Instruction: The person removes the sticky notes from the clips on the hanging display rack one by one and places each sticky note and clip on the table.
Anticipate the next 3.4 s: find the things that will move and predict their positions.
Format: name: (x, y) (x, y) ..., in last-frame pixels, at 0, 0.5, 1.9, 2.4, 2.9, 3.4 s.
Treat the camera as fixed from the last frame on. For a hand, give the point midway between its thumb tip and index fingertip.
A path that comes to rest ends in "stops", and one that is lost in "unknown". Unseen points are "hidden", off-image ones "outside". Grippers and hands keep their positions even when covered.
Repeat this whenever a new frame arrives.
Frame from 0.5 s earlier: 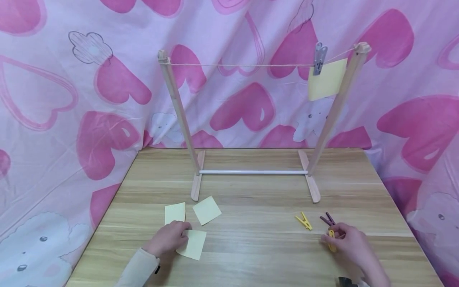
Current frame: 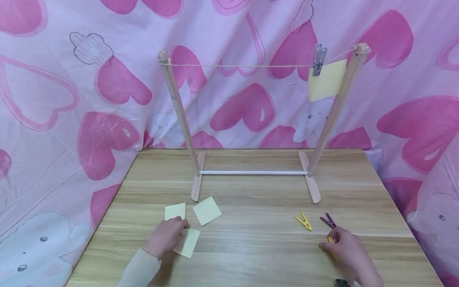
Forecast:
left hand: (182, 234) (185, 231) (194, 223) (201, 178) (231, 135) (260, 107)
right hand: (327, 244) (326, 244) (342, 216) (358, 164) (355, 90) (328, 49)

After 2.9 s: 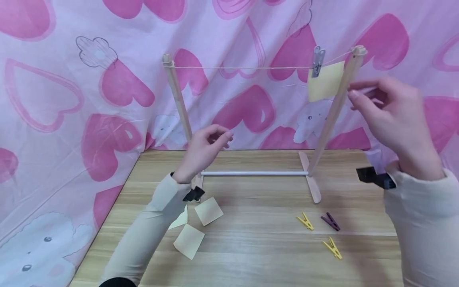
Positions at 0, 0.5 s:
left hand: (233, 135) (261, 107)
right hand: (353, 90) (326, 51)

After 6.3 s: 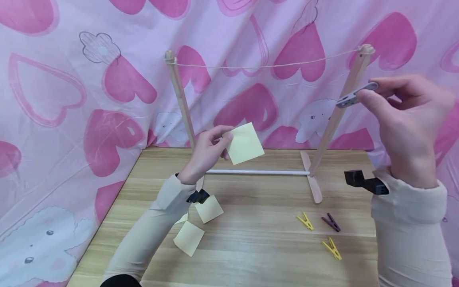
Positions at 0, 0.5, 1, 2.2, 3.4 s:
yellow sticky note: (245, 143) (240, 166) (240, 185) (233, 240) (232, 243)
gray clothespin: (356, 95) (350, 125) (331, 155) (311, 220) (309, 236)
left hand: (235, 133) (233, 155) (232, 179) (230, 232) (228, 235)
right hand: (369, 86) (361, 120) (338, 152) (312, 218) (304, 243)

